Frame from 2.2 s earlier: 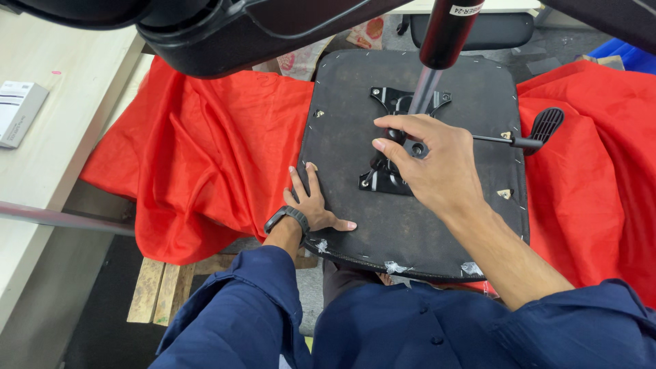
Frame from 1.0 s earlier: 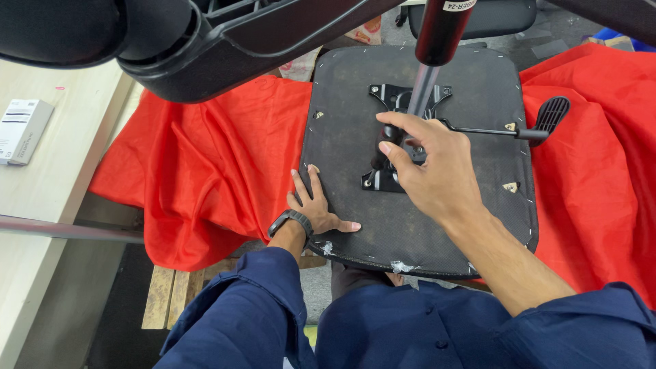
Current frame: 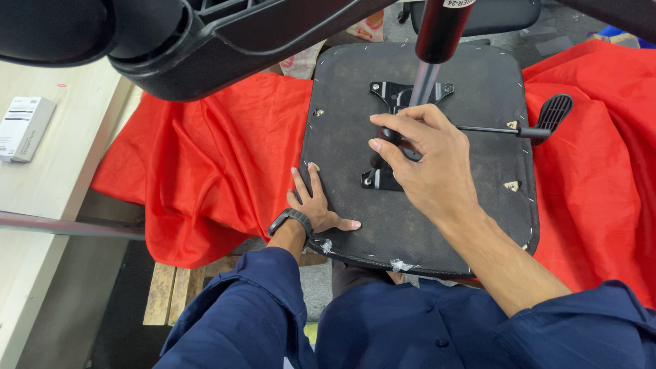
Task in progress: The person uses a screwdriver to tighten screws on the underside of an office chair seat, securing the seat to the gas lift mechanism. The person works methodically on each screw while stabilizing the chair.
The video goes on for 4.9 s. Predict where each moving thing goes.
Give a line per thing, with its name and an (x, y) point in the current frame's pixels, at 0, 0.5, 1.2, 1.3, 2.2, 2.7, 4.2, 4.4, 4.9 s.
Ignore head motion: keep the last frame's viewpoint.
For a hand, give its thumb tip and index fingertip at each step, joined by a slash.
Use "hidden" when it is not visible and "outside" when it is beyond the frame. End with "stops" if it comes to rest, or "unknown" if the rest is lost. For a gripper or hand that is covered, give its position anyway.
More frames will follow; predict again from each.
right hand: (374, 145)/(373, 119) (370, 143)/(373, 113) (390, 133)/(388, 101) (395, 130)/(384, 99) (367, 131)/(379, 110) (369, 135)/(365, 113) (371, 137)/(371, 107) (372, 133)/(370, 110) (367, 140)/(381, 114)

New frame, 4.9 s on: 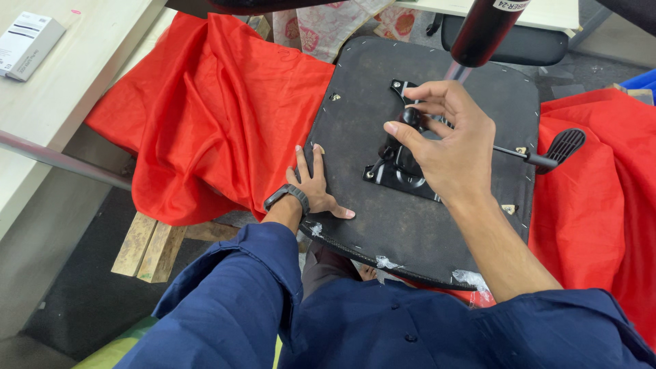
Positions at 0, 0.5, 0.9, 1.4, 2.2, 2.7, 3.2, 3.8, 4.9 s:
black-handled screwdriver: (391, 147) (390, 144) (391, 141) (392, 141) (403, 137) (490, 151) (525, 175) (525, 173) (509, 159)
right hand: (390, 126)/(410, 103) (392, 125)/(402, 99) (396, 119)/(401, 99) (392, 123)/(399, 97) (411, 125)/(420, 98) (525, 140)/(547, 114) (550, 163)/(575, 140) (547, 165)/(571, 142) (524, 141)/(541, 114)

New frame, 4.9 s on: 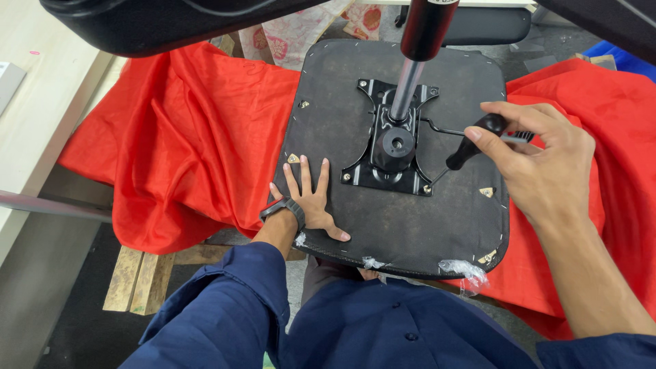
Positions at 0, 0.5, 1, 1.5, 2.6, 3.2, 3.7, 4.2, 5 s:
black-handled screwdriver: (463, 153) (469, 154) (466, 153) (463, 152) (470, 161) (469, 174) (556, 181) (546, 186) (555, 185)
right hand: (473, 134)/(485, 106) (492, 140)/(489, 112) (475, 137)/(481, 110) (483, 140)/(488, 114) (480, 151)/(496, 124) (473, 178)/(488, 147) (574, 181)/(607, 157) (567, 183)/(595, 163) (581, 180)/(611, 159)

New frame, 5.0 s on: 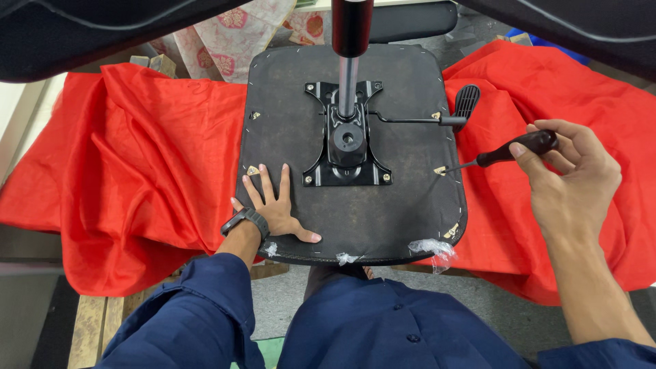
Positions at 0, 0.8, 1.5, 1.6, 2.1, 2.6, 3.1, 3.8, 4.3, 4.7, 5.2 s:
black-handled screwdriver: (495, 156) (477, 140) (477, 139) (476, 138) (469, 129) (484, 142) (493, 141) (471, 139) (476, 137) stops
right hand: (516, 148)/(536, 125) (495, 134)/(494, 104) (494, 127)/(492, 98) (494, 125)/(494, 96) (483, 117)/(482, 87) (506, 133)/(511, 104) (522, 129)/(528, 103) (480, 121)/(498, 97) (486, 112)/(506, 97) (495, 118)/(505, 94) (490, 120)/(515, 103)

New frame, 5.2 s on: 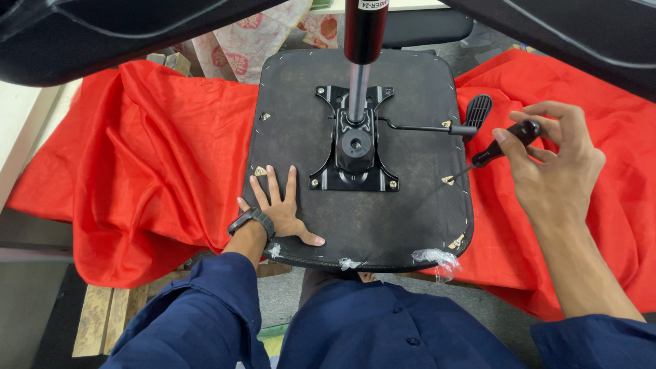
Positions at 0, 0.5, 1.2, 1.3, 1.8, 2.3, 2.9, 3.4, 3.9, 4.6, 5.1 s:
right hand: (502, 133)/(530, 118) (504, 140)/(518, 113) (501, 135)/(519, 108) (506, 136)/(519, 109) (494, 130)/(524, 121) (493, 131)/(512, 111) (493, 125)/(507, 108) (501, 134)/(517, 123) (498, 127)/(515, 108) (495, 123)/(525, 117) (508, 128)/(522, 113)

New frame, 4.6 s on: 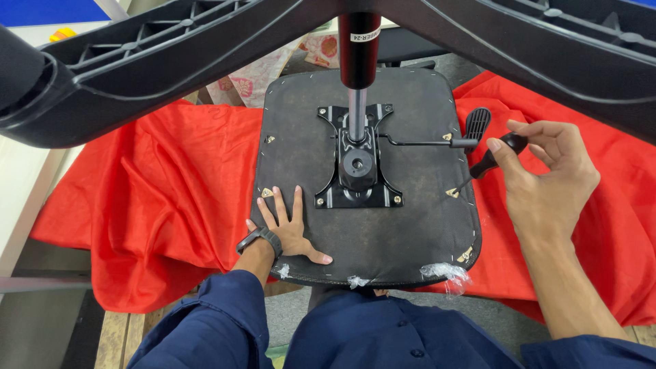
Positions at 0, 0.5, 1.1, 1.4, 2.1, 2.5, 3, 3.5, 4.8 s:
right hand: (493, 138)/(522, 130) (506, 142)/(519, 127) (502, 132)/(518, 125) (502, 137)/(519, 123) (489, 153)/(503, 137) (489, 158)/(492, 132) (478, 157)/(486, 143) (483, 152)/(500, 146) (493, 154)/(502, 126)

